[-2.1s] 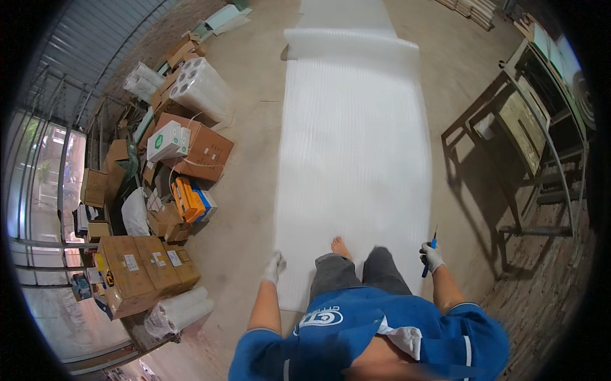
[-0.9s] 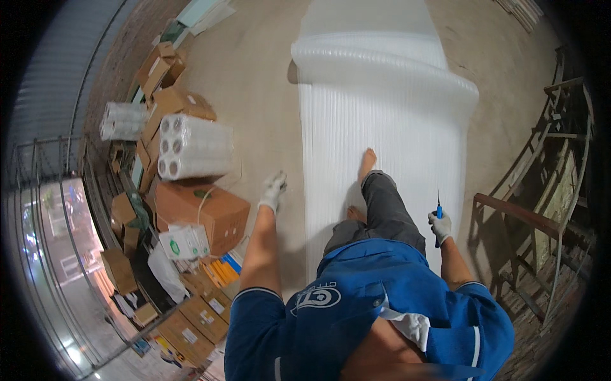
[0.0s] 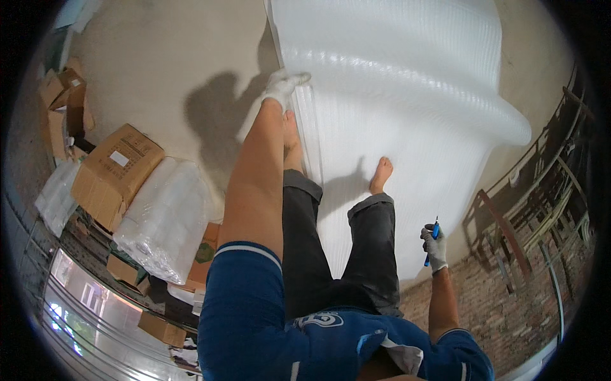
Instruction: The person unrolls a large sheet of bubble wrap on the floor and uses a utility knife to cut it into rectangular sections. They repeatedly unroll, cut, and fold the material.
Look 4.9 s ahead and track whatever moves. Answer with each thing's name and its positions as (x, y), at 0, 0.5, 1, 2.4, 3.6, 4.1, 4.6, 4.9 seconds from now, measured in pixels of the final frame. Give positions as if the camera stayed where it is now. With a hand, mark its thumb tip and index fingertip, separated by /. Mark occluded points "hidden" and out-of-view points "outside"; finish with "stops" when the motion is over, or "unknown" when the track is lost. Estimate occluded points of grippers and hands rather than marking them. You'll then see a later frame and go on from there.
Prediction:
blue utility knife: (434, 235) (415, 238) (439, 223) (529, 58) (513, 20) (500, 18) (485, 16) (453, 8)
white foam wrap sheet: (391, 90) (374, 83) (383, 74) (442, 14) (423, 7) outside outside outside
left hand: (309, 77)/(300, 70) (291, 71)/(288, 72) (287, 49)/(285, 46) outside (414, 25)/(412, 12) outside outside (383, 8)/outside
right hand: (423, 229)/(426, 226) (401, 235)/(406, 233) (426, 217)/(430, 214) (520, 51)/(522, 52) (505, 11)/(504, 14) unknown

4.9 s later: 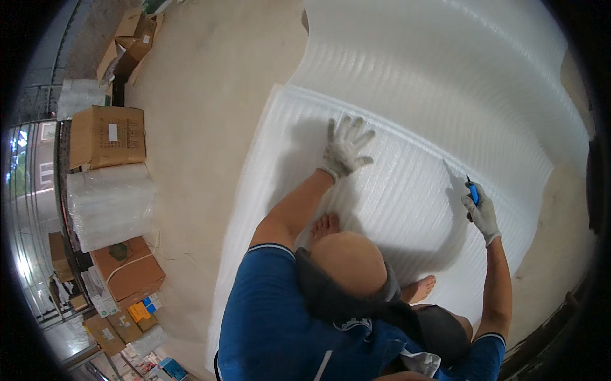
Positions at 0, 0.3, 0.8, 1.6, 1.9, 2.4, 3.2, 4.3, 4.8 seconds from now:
blue utility knife: (474, 194) (455, 172) (412, 151) (426, 140) (430, 137) (428, 138) (349, 125) (350, 125) (452, 181)
white foam wrap sheet: (415, 105) (415, 105) (415, 105) (406, 118) (405, 116) (411, 119) (431, 118) (446, 118) (446, 118)
left hand: (375, 163)/(372, 133) (341, 123)/(336, 100) (307, 90)/(294, 75) (297, 86)/(290, 84) (296, 80)/(290, 83) (300, 92)/(292, 87) (325, 101)/(321, 100) (326, 98)/(323, 94) (314, 95)/(312, 93)
right hand: (464, 200)/(469, 187) (452, 183)/(454, 172) (413, 168)/(415, 160) (418, 157)/(429, 141) (421, 153)/(433, 138) (420, 153)/(431, 140) (357, 133)/(357, 122) (364, 136)/(360, 125) (461, 193)/(457, 176)

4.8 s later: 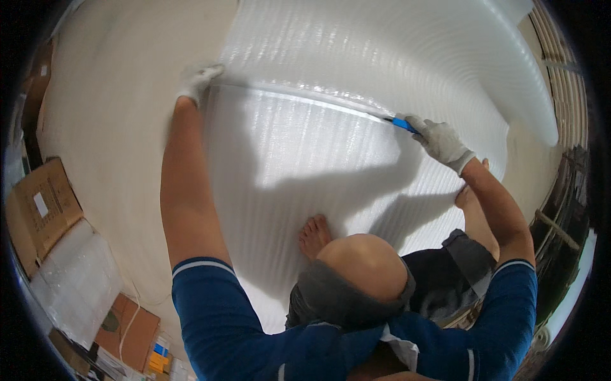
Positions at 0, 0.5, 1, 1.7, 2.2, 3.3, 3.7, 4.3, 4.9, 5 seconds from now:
blue utility knife: (403, 124) (412, 124) (462, 132) (517, 152) (486, 127) (486, 126) (526, 110) (481, 119) (450, 105) (431, 110)
white foam wrap sheet: (363, 62) (363, 62) (363, 62) (363, 62) (365, 47) (373, 48) (383, 49) (389, 50) (396, 45) (396, 45)
long aluminium straightedge: (358, 108) (358, 108) (358, 108) (358, 108) (358, 108) (358, 108) (358, 108) (358, 108) (445, 99) (465, 99)
left hand: (221, 69)/(218, 67) (392, 127)/(389, 100) (354, 102)/(358, 77) (286, 91)/(287, 61) (300, 86)/(288, 70) (325, 91)/(327, 79) (359, 89)/(359, 63) (352, 73)/(348, 64) (377, 90)/(373, 86) (365, 92)/(362, 89)
right hand: (416, 134)/(408, 117) (422, 136)/(411, 117) (468, 141)/(461, 126) (516, 158)/(516, 157) (479, 130)/(478, 134) (478, 126)/(477, 134) (518, 113)/(512, 108) (477, 121)/(477, 118) (449, 111)/(447, 104) (437, 117)/(434, 108)

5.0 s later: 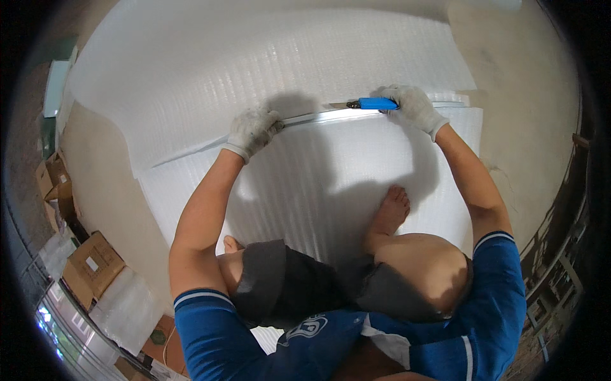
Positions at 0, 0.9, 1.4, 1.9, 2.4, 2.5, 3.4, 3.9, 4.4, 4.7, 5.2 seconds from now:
blue utility knife: (374, 104) (367, 105) (369, 97) (357, 87) (360, 89) (366, 104) (369, 108) (363, 93) (354, 96) (354, 95) (374, 99)
long aluminium straightedge: (320, 116) (298, 117) (307, 114) (316, 114) (304, 105) (303, 120) (307, 117) (302, 104) (323, 105) (320, 105) (313, 112)
left hand: (278, 125)/(275, 123) (282, 125)/(283, 119) (278, 122)/(279, 117) (282, 103)/(282, 97) (264, 122)/(266, 113) (278, 134)/(279, 126) (284, 129)/(283, 125) (279, 113)/(279, 109) (280, 123)/(277, 109) (282, 124)/(273, 107) (269, 133)/(263, 120)
right hand: (385, 109)/(379, 99) (382, 110)/(373, 95) (377, 108)/(370, 88) (371, 100)/(364, 87) (376, 103)/(369, 82) (382, 111)/(374, 90) (379, 118)/(373, 101) (376, 104)/(369, 85) (371, 106)/(366, 91) (375, 107)/(369, 94) (392, 110)/(384, 92)

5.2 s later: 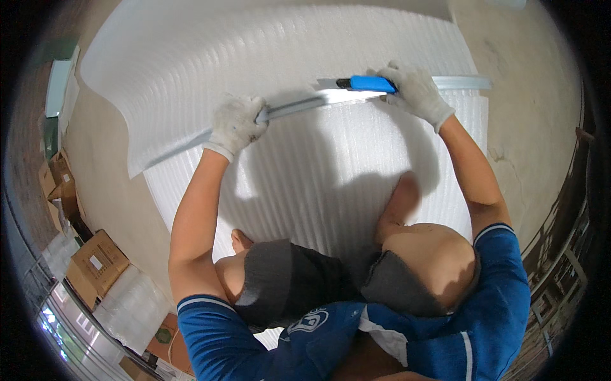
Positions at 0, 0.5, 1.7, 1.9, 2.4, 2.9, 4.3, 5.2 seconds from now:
blue utility knife: (368, 84) (365, 99) (366, 78) (359, 61) (439, 34) hidden hidden hidden
white foam wrap sheet: (277, 48) (277, 48) (277, 48) (291, 40) (301, 18) hidden hidden hidden
left hand: (265, 120)/(259, 108) (273, 131)/(274, 118) (276, 109)/(263, 96) (274, 100)/(265, 84) (251, 91)/(250, 77) (119, 149)/(121, 114) unknown
right hand: (387, 94)/(378, 76) (380, 108)/(376, 92) (372, 96)/(375, 78) (366, 76)/(367, 60) (433, 48)/(442, 48) unknown

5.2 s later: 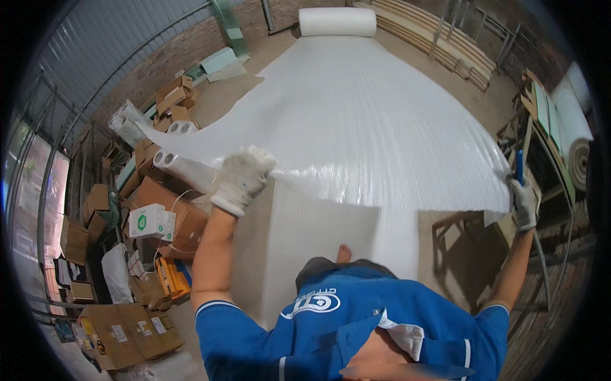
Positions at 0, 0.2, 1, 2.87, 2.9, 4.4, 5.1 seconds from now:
blue utility knife: (520, 167) (544, 203) (512, 366) outside outside outside outside
white foam wrap sheet: (353, 129) (358, 161) (342, 380) (316, 378) (317, 377) (325, 367) (331, 366)
left hand: (260, 166)/(263, 167) (219, 205)/(228, 203) outside outside outside (299, 380)/(301, 379) outside/(299, 380)
right hand: (511, 182)/(510, 178) (533, 215)/(530, 207) (500, 372)/(500, 368) outside outside (377, 380)/outside (385, 376)/(384, 379)

